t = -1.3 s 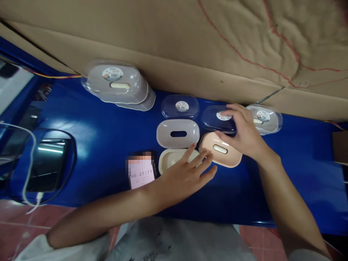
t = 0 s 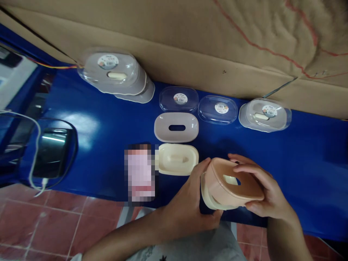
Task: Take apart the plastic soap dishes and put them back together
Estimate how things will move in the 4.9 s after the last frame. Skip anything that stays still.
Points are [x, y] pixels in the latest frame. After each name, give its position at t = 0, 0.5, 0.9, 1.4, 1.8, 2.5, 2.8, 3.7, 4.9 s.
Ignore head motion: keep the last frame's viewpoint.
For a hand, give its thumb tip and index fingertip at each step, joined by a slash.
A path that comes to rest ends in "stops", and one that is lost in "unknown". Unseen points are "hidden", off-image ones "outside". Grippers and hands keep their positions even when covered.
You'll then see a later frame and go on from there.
clear soap dish lid with sticker: [268, 114] [268, 114] [268, 114] [264, 130] [234, 158] [256, 115] stops
peach slotted soap tray: [233, 181] [224, 142] [218, 137] stops
gray slotted soap tray: [263, 117] [263, 117] [263, 117] [260, 132] [230, 158] [203, 170] [205, 172] [261, 147] [262, 146]
cream soap dish base: [219, 197] [215, 181] [217, 173] stops
cream soap dish base: hidden hidden hidden hidden hidden hidden hidden [206, 183] [263, 186]
left hand: [217, 207]/[207, 159] [207, 194]/[212, 170] [213, 188]/[216, 163] [196, 178]/[208, 170] [197, 191]/[194, 133] [197, 206]/[199, 144] [198, 210]/[200, 145] [196, 221]/[208, 158] [173, 152]/[180, 131]
right hand: [246, 208]/[235, 171] [223, 154]/[225, 140] [230, 146]/[229, 131] [250, 143]/[271, 119] [226, 176]/[245, 144] [249, 125]/[254, 109] [215, 204]/[218, 146] [254, 156]/[262, 138] [260, 195]/[265, 176]

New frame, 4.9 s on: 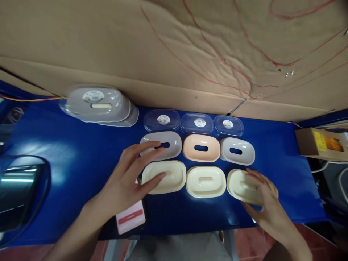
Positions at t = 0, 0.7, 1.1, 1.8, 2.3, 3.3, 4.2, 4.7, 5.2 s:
clear soap dish lid with sticker: [162, 120] [162, 120] [162, 120] [162, 120] [162, 120] [162, 120] [162, 120] [161, 128] [186, 167]
gray slotted soap tray: [162, 146] [162, 146] [162, 146] [162, 146] [160, 145] [166, 182] [167, 178] [168, 175] [167, 168]
smartphone showing a stopwatch: [130, 205] [129, 202] [126, 198] [115, 190] stops
left hand: [161, 170]/[164, 151] [138, 168]/[125, 156] [134, 166]/[124, 154] [157, 190]/[167, 187] [140, 162]/[142, 159] [149, 189]/[155, 162] [158, 197]/[167, 165] [157, 197]/[167, 164] [158, 193]/[162, 152]
right hand: [244, 196]/[245, 177] [239, 194]/[238, 179] [231, 192]/[227, 182] [212, 190]/[207, 181] [174, 164]/[165, 150] [174, 193]/[169, 173] [172, 191]/[164, 163] [162, 139]/[156, 120] [186, 182]/[185, 163]

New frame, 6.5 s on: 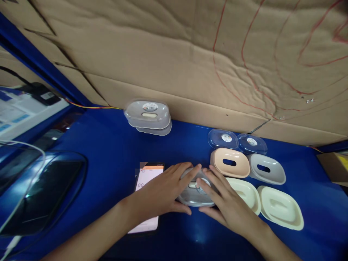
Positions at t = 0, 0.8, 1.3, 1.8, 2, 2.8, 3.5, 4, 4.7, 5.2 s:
clear soap dish lid with sticker: [196, 186] [197, 184] [198, 184] [199, 184] [195, 173] [192, 138] stops
clear soap dish lid with sticker: [223, 139] [223, 139] [223, 139] [223, 139] [223, 139] [223, 139] [223, 139] [223, 139] [223, 139] [225, 161]
gray slotted soap tray: [195, 188] [195, 187] [196, 187] [198, 186] [194, 175] [191, 140] stops
peach slotted soap tray: [230, 162] [230, 162] [230, 162] [230, 162] [230, 162] [232, 163] [225, 163] [213, 182] [210, 184] [214, 194]
cream soap dish base: [241, 196] [241, 196] [241, 196] [241, 196] [241, 196] [241, 196] [216, 195] [208, 195] hidden hidden
left hand: [188, 216]/[202, 167] [183, 205]/[203, 167] [187, 204]/[203, 169] [185, 202]/[200, 175] [177, 186]/[193, 164] [209, 194]/[221, 180] [197, 206]/[208, 183] [191, 193]/[205, 162] [193, 203]/[203, 170] [194, 209]/[207, 175]
right hand: [202, 205]/[196, 181] [202, 205]/[192, 184] [202, 206]/[191, 187] [206, 205]/[200, 180] [213, 198]/[208, 179] [243, 174]/[235, 167] [228, 176]/[231, 156] [221, 200]/[218, 171] [217, 203]/[212, 174] [221, 168]/[225, 150]

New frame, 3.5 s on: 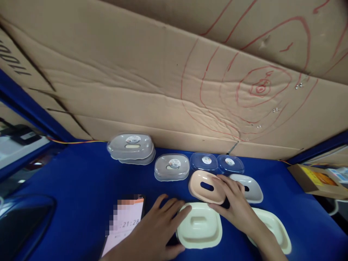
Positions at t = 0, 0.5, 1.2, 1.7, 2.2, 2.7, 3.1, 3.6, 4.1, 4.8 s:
clear soap dish lid with sticker: [204, 162] [204, 162] [204, 162] [206, 184] [208, 189] [193, 212] [191, 212] [198, 201] [203, 160] [203, 160]
peach slotted soap tray: [207, 187] [195, 210] [191, 213] [194, 224] [193, 228] [191, 214] [190, 214] [197, 202] [202, 163] [202, 163]
cream soap dish base: [199, 225] [189, 227] hidden hidden hidden hidden hidden hidden hidden hidden
cream soap dish base: [271, 231] [271, 231] [271, 231] [271, 231] [271, 231] [271, 231] [271, 231] [271, 231] [271, 231] [230, 216]
left hand: [181, 244]/[191, 211] [174, 228]/[186, 189] [176, 241]/[185, 198] [177, 248]/[189, 202] [178, 248]/[189, 206] [184, 239]/[184, 194] [185, 238]/[184, 196] [182, 230]/[186, 194] [175, 208]/[179, 189] [179, 221]/[187, 202]
right hand: [212, 200]/[212, 178] [207, 231]/[200, 196] [202, 235]/[194, 201] [204, 192]/[206, 173] [207, 202]/[210, 175] [193, 241]/[192, 199] [192, 241]/[191, 201] [201, 222]/[199, 192] [211, 199]/[204, 183] [228, 243]/[214, 221]

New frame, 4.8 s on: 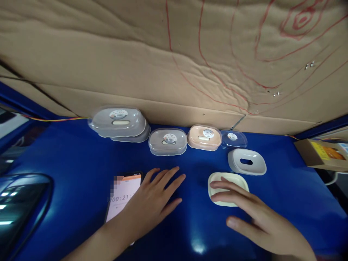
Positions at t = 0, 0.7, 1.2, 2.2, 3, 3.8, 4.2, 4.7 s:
clear soap dish lid with sticker: [234, 139] [234, 139] [234, 139] [234, 139] [234, 152] [194, 193] [192, 193] [190, 193]
gray slotted soap tray: [247, 162] [247, 162] [223, 170] [195, 193] [195, 192] [192, 196] [190, 196] [188, 196]
cream soap dish base: [228, 188] [207, 196] [198, 201] hidden hidden hidden hidden hidden
left hand: [178, 194]/[185, 177] [184, 218]/[195, 201] [181, 215]/[180, 203] [185, 209]/[188, 179] [182, 207]/[186, 179] [179, 212]/[185, 175] [180, 213]/[185, 176] [179, 206]/[186, 175]
right hand: [225, 215]/[212, 197] [216, 193]/[205, 183] [221, 183]/[216, 168] [190, 217]/[182, 199] [228, 161]/[235, 145] [210, 211]/[196, 193] [202, 212]/[192, 194] [195, 213]/[189, 193]

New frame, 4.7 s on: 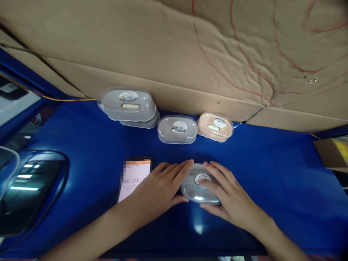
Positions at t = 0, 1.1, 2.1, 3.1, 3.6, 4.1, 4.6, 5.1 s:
clear soap dish lid with sticker: [178, 128] [178, 128] [181, 152] [193, 169] [177, 145] stops
clear soap dish lid with sticker: [201, 183] [248, 153] [247, 129] stops
gray slotted soap tray: [177, 130] [177, 130] [180, 155] [197, 177] [197, 185] [197, 186] [198, 184] [190, 168]
gray slotted soap tray: [200, 186] [244, 156] [245, 132] stops
left hand: [186, 194]/[196, 165] [173, 158]/[178, 139] [173, 164]/[180, 150] [184, 185]/[192, 166] [170, 158]/[171, 149] [189, 210]/[201, 175] [188, 206]/[193, 177] [180, 187]/[184, 167]
right hand: [202, 202]/[198, 183] [248, 165]/[245, 150] [230, 159]/[228, 148] [205, 198]/[210, 160] [209, 203]/[203, 184] [208, 203]/[203, 182] [210, 204]/[208, 166] [215, 201]/[211, 167]

